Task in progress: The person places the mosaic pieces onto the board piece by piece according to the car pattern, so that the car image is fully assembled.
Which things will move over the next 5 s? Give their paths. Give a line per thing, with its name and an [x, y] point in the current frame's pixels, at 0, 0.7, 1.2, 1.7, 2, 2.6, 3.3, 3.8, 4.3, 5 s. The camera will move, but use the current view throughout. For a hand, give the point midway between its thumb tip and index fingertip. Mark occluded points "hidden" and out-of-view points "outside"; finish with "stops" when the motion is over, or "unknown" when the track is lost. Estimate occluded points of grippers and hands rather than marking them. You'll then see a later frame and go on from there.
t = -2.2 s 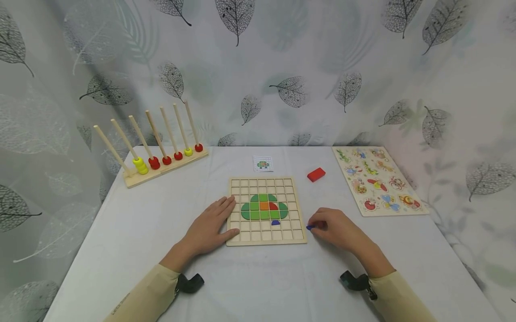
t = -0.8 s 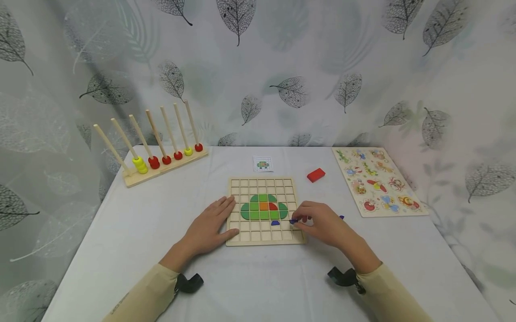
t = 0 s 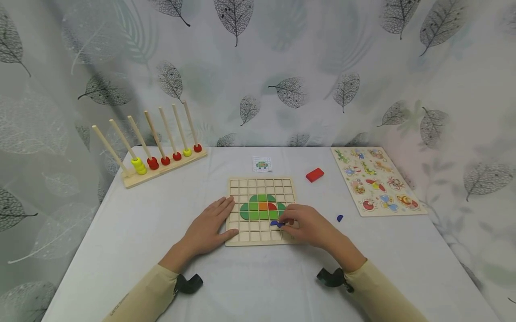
right hand: [281, 229] [277, 231] [277, 230] [276, 229] [280, 225] [303, 218] [328, 213] [341, 215] [339, 219] [335, 217]

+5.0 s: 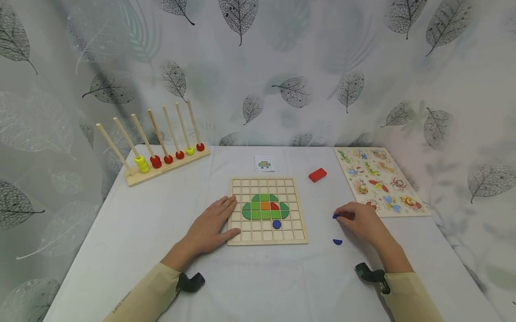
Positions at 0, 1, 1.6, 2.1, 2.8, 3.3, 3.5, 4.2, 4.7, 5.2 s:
blue semicircle mosaic piece: [336, 216] [325, 208] [315, 205] [301, 205] [285, 211] [275, 213] [272, 215] [262, 218] [257, 222] [256, 223]
right hand: [338, 217] [328, 209] [318, 208] [304, 208] [287, 214] [278, 217] [275, 218] [263, 221] [258, 225] [258, 226]

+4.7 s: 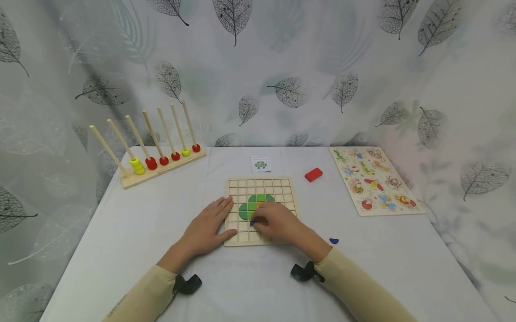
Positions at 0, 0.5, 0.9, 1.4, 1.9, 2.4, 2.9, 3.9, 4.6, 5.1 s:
blue semicircle mosaic piece: [334, 241] [334, 241] [334, 241] [334, 241] [334, 241] [334, 241] [334, 241] [333, 241] [332, 240] [326, 231]
right hand: [255, 225] [255, 226] [255, 225] [257, 221] [274, 217] [295, 213] [314, 217] [335, 245] [334, 243] [327, 234]

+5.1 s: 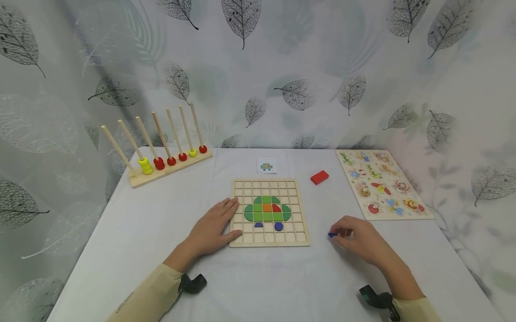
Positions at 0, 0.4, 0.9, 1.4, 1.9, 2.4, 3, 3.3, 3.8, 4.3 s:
blue semicircle mosaic piece: [332, 234] [320, 227] [307, 221] [295, 218] [277, 220] [262, 224] [257, 228] stops
right hand: [333, 237] [322, 231] [308, 225] [295, 223] [278, 225] [263, 228] [259, 229] [260, 229] [268, 220] unknown

